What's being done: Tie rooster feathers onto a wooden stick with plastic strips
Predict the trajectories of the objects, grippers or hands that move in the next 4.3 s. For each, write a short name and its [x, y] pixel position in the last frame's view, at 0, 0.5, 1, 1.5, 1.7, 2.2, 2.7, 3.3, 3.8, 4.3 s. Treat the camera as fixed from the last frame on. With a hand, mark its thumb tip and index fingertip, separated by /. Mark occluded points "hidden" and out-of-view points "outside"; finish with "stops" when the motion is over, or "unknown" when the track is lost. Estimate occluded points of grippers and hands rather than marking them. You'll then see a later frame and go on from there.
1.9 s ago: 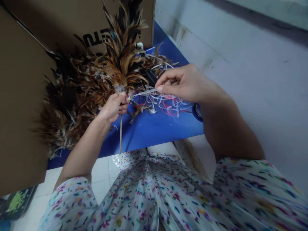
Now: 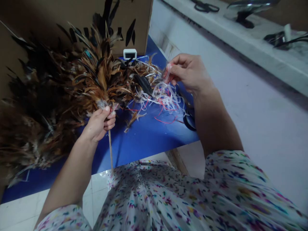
tangle of white and red plastic strips: [165, 96] [164, 93] [163, 100] [161, 101] [158, 102] [159, 97] [160, 97] [156, 101] [158, 106] [157, 98]
right hand: [161, 67]/[168, 70] [170, 55]/[174, 52] [168, 70]/[167, 68] [147, 98]/[147, 98] [150, 93]/[148, 93] [152, 80]/[154, 77] [156, 79]/[155, 75] [150, 88]/[145, 87] [140, 98]/[138, 95] [147, 68]/[148, 72]

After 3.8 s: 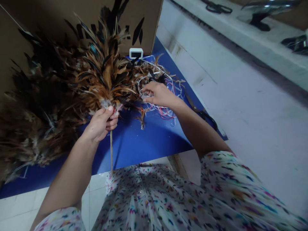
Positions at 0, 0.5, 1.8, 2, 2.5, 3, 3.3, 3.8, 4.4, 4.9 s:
tangle of white and red plastic strips: [163, 108] [163, 100] [161, 98] [161, 98] [165, 102] [164, 104] [161, 104] [167, 104] [168, 105] [161, 108]
right hand: [145, 98]/[142, 95] [155, 68]/[156, 71] [191, 39]/[195, 44] [194, 41]/[196, 48] [206, 61]/[205, 64] [175, 107]/[179, 109] [163, 108]/[165, 109] [190, 90]/[193, 93] [202, 95]/[200, 97] [169, 99]/[167, 100]

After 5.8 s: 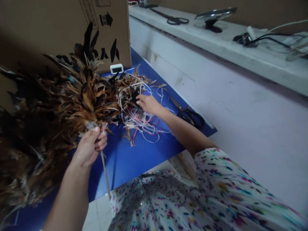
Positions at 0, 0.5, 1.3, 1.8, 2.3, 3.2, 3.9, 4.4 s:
red plastic strip: hidden hidden [160, 81] [177, 61] [211, 69] hidden hidden hidden
right hand: [139, 101]/[136, 99] [156, 91]/[152, 91] [160, 74]/[162, 73] [189, 12]/[193, 14] [199, 11]/[208, 22] [163, 98]/[163, 98] [157, 98]/[158, 99] [155, 100]/[158, 100]

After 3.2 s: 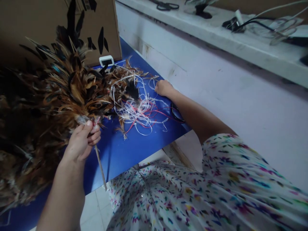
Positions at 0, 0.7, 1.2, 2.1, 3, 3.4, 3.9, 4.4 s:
tangle of white and red plastic strips: [138, 110] [138, 110] [138, 110] [143, 106] [144, 107] [139, 108] [140, 104] [141, 111]
right hand: [156, 90]/[156, 90] [150, 90]/[150, 91] [147, 92]/[150, 92] [159, 90]/[158, 90] [141, 117]/[136, 112] [142, 101]/[139, 100] [138, 98]/[137, 94] [154, 101]/[152, 101]

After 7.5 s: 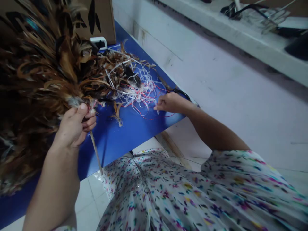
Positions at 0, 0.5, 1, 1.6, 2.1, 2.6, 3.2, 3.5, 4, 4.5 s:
tangle of white and red plastic strips: [140, 93] [140, 92] [141, 92] [141, 92] [141, 92] [142, 93] [149, 87] [146, 89] [144, 88] [144, 91]
right hand: [156, 107]/[161, 106] [171, 91]/[177, 90] [184, 77]/[189, 72] [162, 92]/[157, 89] [135, 77]/[132, 74] [140, 74]/[136, 75] [130, 78]/[127, 80] [139, 72]/[136, 73] [152, 65]/[147, 64] [149, 71]/[142, 70]

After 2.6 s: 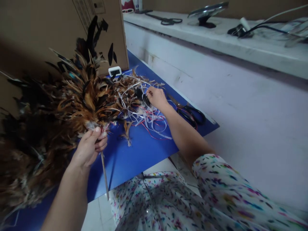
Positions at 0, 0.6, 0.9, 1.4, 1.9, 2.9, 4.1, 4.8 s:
tangle of white and red plastic strips: [149, 116] [155, 111] [153, 113] [152, 111] [152, 112] [151, 115] [153, 116] [153, 116]
broad black feather: [142, 96] [142, 96] [142, 96] [142, 96] [142, 96] [142, 97] [149, 87] hidden
right hand: [149, 94]/[145, 95] [140, 99]/[137, 100] [149, 93]/[146, 94] [161, 86]/[156, 85] [158, 91]/[152, 90] [148, 100]/[145, 96] [151, 91]/[149, 90] [150, 100]/[140, 101]

